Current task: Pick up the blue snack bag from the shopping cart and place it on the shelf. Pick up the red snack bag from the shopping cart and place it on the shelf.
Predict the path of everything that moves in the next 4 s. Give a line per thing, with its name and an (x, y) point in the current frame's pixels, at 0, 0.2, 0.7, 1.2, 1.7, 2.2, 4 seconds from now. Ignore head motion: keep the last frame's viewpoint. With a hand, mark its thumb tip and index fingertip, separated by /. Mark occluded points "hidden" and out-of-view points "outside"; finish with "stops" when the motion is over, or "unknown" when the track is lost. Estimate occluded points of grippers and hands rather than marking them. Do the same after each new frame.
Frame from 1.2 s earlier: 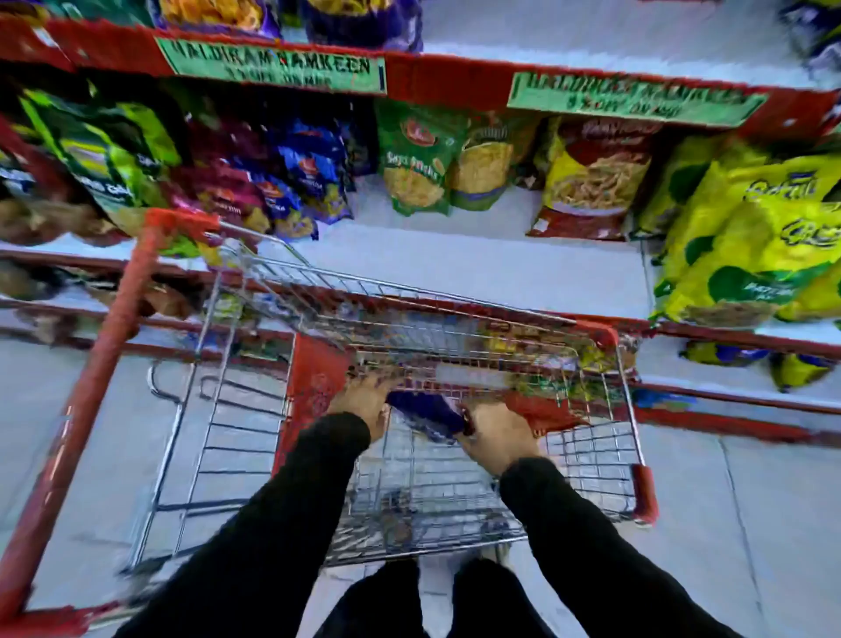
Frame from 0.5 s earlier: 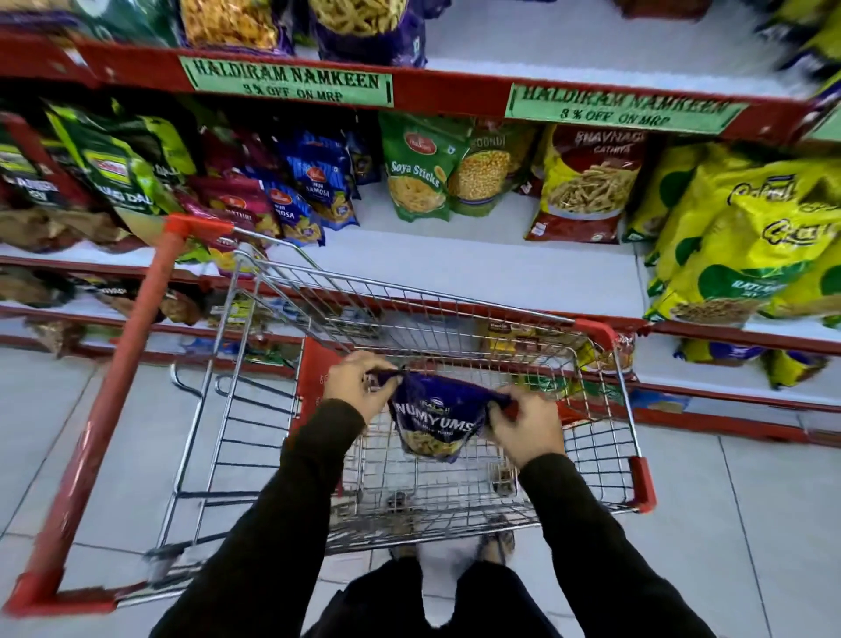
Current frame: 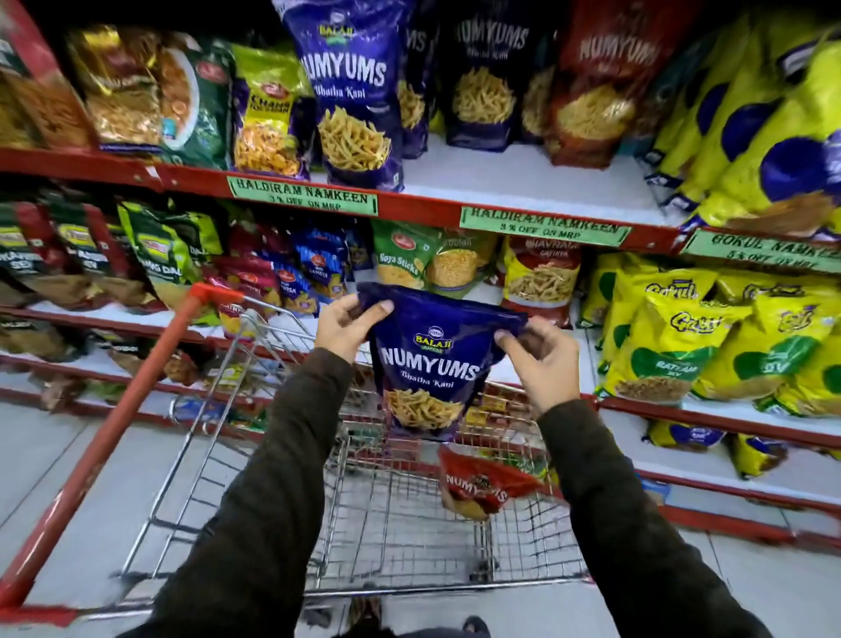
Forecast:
blue Numyums snack bag: (428, 364) (466, 285) (505, 113) (508, 81) (494, 83) (491, 90) (481, 90)
left hand: (385, 309)/(391, 304) (410, 214)/(417, 216) outside/(449, 28) outside/(451, 5) (436, 78)/(446, 100) (436, 99)/(444, 125) (436, 473)/(433, 452)
right hand: (497, 332)/(498, 329) (538, 234)/(538, 228) (587, 19)/(583, 31) outside (548, 57)/(536, 83) (546, 97)/(532, 108) (536, 500)/(528, 493)

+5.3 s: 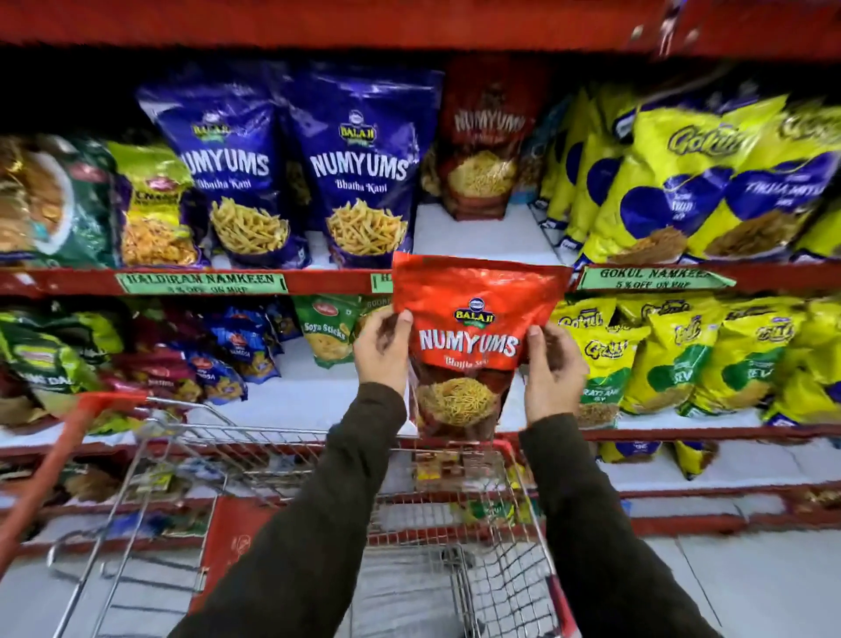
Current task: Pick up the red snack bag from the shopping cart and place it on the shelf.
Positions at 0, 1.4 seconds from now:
red Numyums snack bag: (469, 346) (500, 163)
left hand: (407, 316)/(405, 311) (455, 153)/(453, 174)
right hand: (532, 331)/(531, 324) (545, 153)/(519, 170)

